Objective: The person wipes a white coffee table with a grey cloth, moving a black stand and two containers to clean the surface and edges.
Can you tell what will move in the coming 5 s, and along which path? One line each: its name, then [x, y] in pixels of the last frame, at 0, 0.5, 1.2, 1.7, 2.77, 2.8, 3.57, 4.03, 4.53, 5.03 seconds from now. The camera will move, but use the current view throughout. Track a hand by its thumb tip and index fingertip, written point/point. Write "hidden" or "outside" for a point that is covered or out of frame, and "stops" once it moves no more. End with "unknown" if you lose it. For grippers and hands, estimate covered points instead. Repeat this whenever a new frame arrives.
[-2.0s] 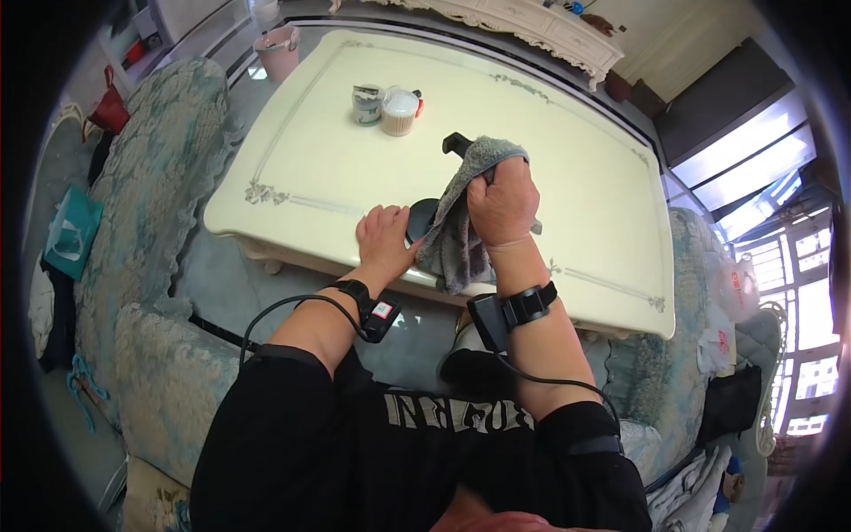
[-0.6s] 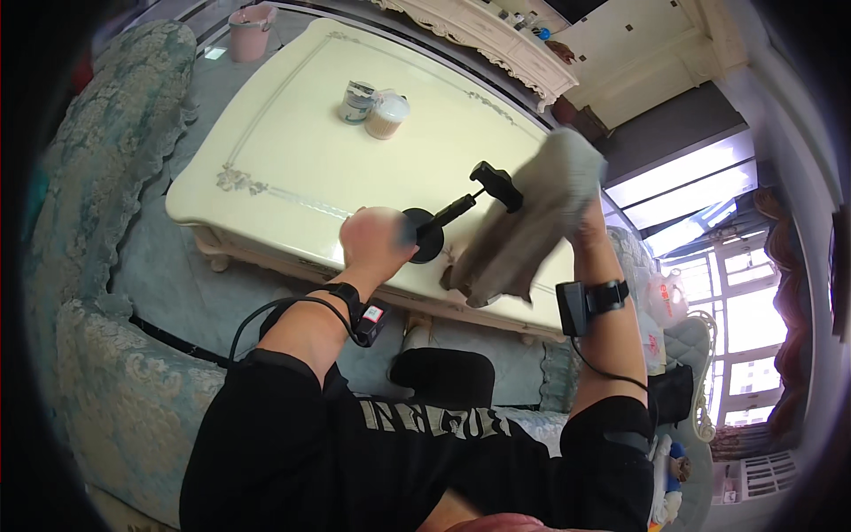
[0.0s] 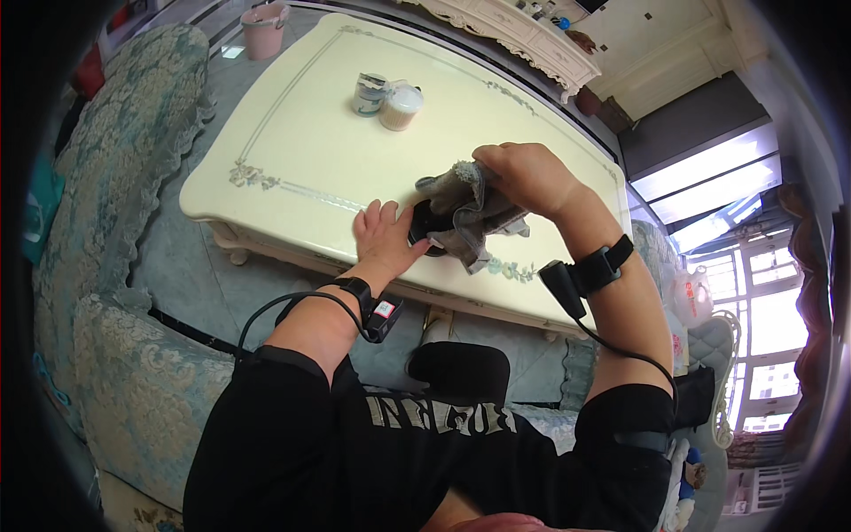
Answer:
grey cloth: [468, 210] [525, 186] [522, 246] [511, 231] [445, 216] [459, 222] [490, 234] stops
black phone stand: [428, 222] [434, 223] [449, 199] [416, 177] [254, 120] stops
round cotton swab container: [400, 106] [400, 106] [400, 106] [400, 106] [400, 106] [400, 106] [413, 132] [428, 148] stops
left hand: [425, 241]/[408, 206] [428, 242]/[411, 206] [415, 240]/[398, 199] [416, 194]/[404, 190] [393, 137]/[368, 112] [398, 132]/[371, 108] [421, 138]/[385, 126] [435, 155]/[419, 132] [436, 152]/[422, 129] [435, 152]/[414, 126]
right hand: [498, 171]/[488, 162] [614, 171]/[605, 154] [568, 240]/[568, 228] [505, 237]/[529, 217] [456, 247]/[462, 215] [470, 253]/[478, 222] [499, 269]/[513, 243] stops

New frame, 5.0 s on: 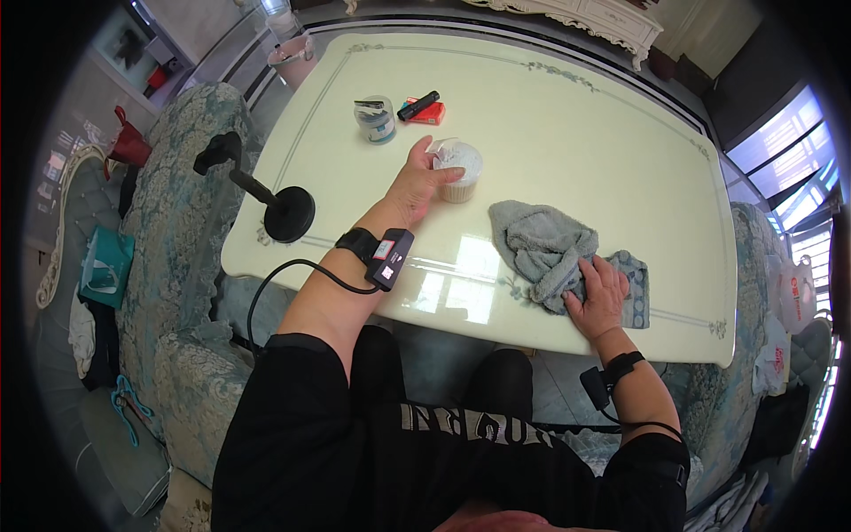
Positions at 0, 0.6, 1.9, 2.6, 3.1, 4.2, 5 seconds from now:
grey cloth: [553, 251] [554, 251] [566, 234] [470, 166] [514, 223] [501, 163] [520, 186]
round cotton swab container: [456, 170] [457, 171] [469, 173] [469, 185] [456, 177] [348, 234] [350, 232]
left hand: [464, 168]/[442, 139] [463, 168]/[459, 146] [483, 197]/[459, 155] [479, 202]/[461, 165] [470, 201]/[446, 157] [369, 261]/[339, 213] [371, 257]/[340, 212]
right hand: [567, 293]/[582, 258] [567, 294]/[582, 258] [617, 196]/[610, 197] [470, 143]/[485, 141] [519, 194]/[519, 185] [417, 137]/[412, 129] [435, 161]/[429, 147]

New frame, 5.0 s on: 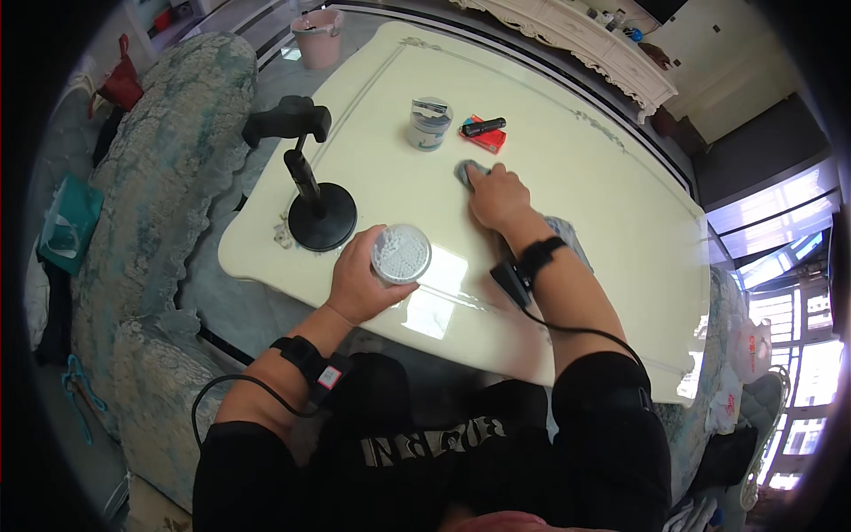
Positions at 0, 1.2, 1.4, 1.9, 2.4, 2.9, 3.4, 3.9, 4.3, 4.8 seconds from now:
grey cloth: [558, 234] [502, 235] [496, 227] [499, 247] [488, 208] [474, 233] [535, 283] [491, 210] [501, 214] [500, 214]
right hand: [481, 190]/[474, 171] [479, 194]/[477, 178] [475, 184]/[474, 171] [477, 207]/[471, 190] [471, 167]/[465, 153] [430, 190]/[422, 172] [494, 247]/[476, 222] [474, 165]/[470, 150] [483, 174]/[466, 152] [482, 174]/[467, 153]

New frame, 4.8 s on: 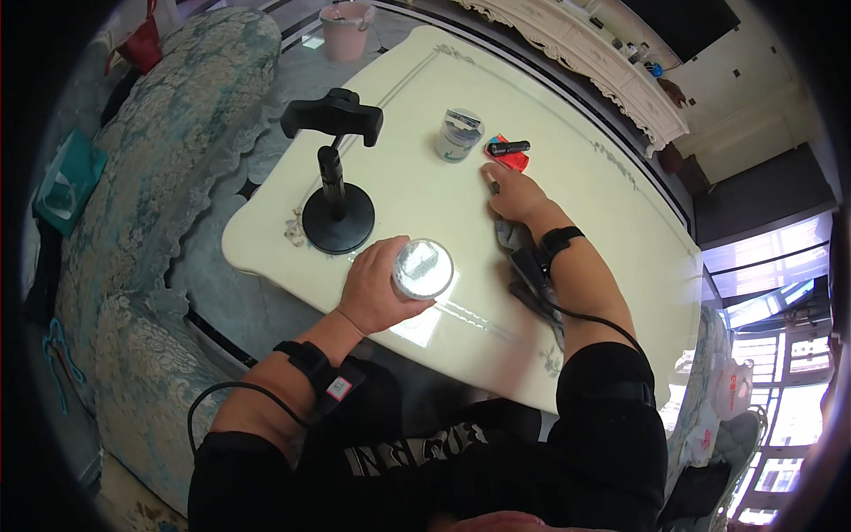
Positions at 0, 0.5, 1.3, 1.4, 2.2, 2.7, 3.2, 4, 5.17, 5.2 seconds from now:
grey cloth: [513, 237] [512, 236] [523, 278] [508, 258] [567, 304] [540, 272] [529, 282] [522, 242] [607, 335] [615, 341]
round cotton swab container: [422, 269] [425, 268] [423, 267] [423, 268] [420, 268] [417, 265] [426, 269] [434, 286] [307, 230] [309, 229]
left hand: [425, 296]/[408, 235] [427, 297]/[408, 236] [427, 296]/[408, 235] [426, 296]/[408, 235] [423, 296]/[405, 236] [421, 292]/[402, 232] [426, 296]/[409, 235] [431, 311]/[418, 250] [337, 240]/[278, 216] [339, 239]/[280, 215]
right hand: [501, 195]/[489, 172] [500, 195]/[488, 169] [494, 232]/[490, 197] [487, 210]/[485, 180] [573, 237]/[576, 216] [528, 227]/[518, 198] [505, 231]/[495, 201] [433, 238]/[413, 214] [563, 338]/[560, 313] [573, 340]/[575, 316]

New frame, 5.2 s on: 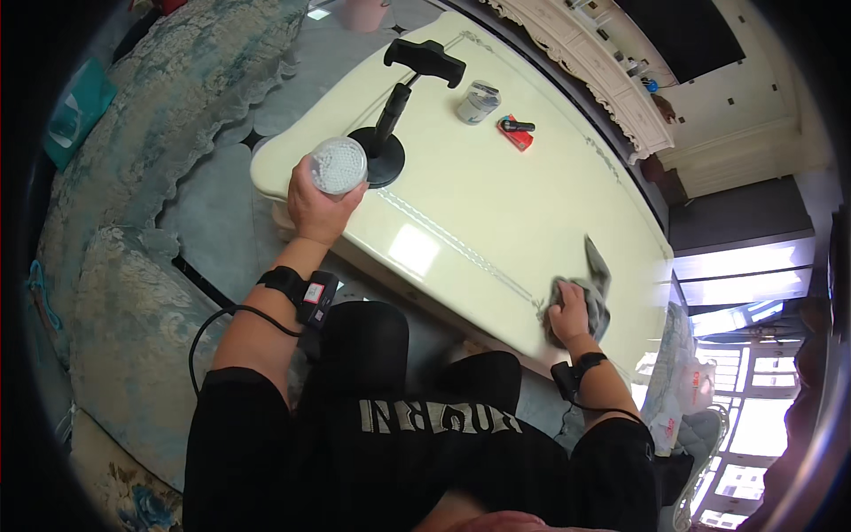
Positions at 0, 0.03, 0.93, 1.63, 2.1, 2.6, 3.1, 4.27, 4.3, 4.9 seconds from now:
grey cloth: [589, 299] [596, 307] [532, 306] [555, 318] [568, 258] [548, 266] [557, 312] [525, 249] [519, 245] [507, 237]
black phone stand: [391, 112] [391, 112] [391, 112] [391, 112] [391, 112] [391, 112] [341, 117] [160, 273] [158, 281] [174, 285]
round cotton swab container: [338, 166] [340, 165] [325, 173] [327, 170] [480, 167] [504, 139] stops
left hand: [360, 182]/[308, 151] [362, 182]/[311, 151] [329, 188]/[287, 159] [334, 184]/[289, 153] [468, 183]/[443, 139] [444, 174]/[439, 126] [336, 151]/[305, 110] [195, 258]/[195, 258] [194, 265]/[193, 265] [217, 266]/[218, 267]
right hand: [549, 299]/[548, 277] [557, 303]/[560, 282] [516, 189]/[510, 167] [565, 288]/[568, 265] [529, 191]/[523, 174] [557, 167]/[555, 155] [565, 224]/[561, 203] [423, 185]/[415, 155] [409, 185]/[399, 156] [458, 277]/[442, 260]

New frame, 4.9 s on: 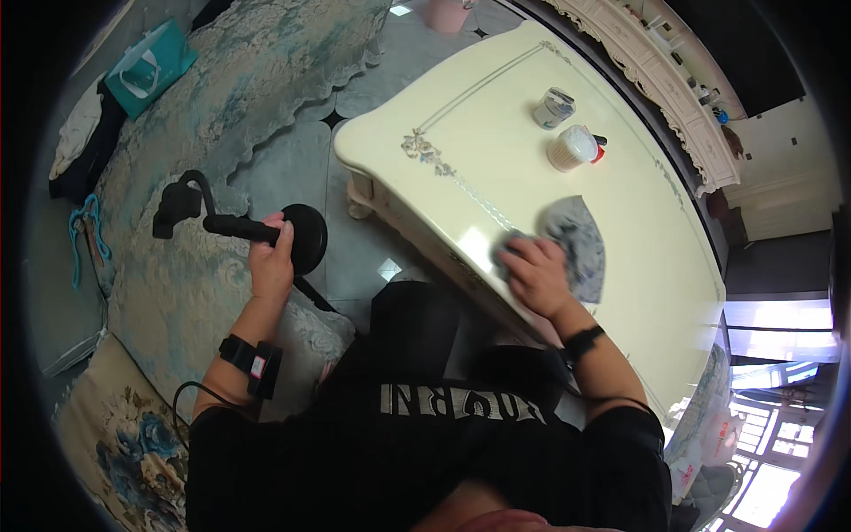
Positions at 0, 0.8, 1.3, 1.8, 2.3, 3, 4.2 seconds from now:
grey cloth: [565, 242] [622, 349] [621, 444] [625, 416] [734, 394] [619, 324] [452, 189]
black phone stand: [243, 229] [210, 293] [224, 275] [216, 274] [216, 269] [222, 263] [246, 256]
left hand: [286, 225]/[287, 226] [257, 268]/[257, 261] [268, 250]/[273, 245] [264, 245]/[268, 238] [264, 243]/[269, 235] [266, 242]/[271, 237] [288, 259]/[283, 252]
right hand: [514, 275]/[501, 255] [590, 391]/[596, 379] [673, 445]/[673, 428] [680, 427]/[677, 421] [803, 428]/[809, 406] [651, 345]/[663, 345] [447, 167]/[486, 120]

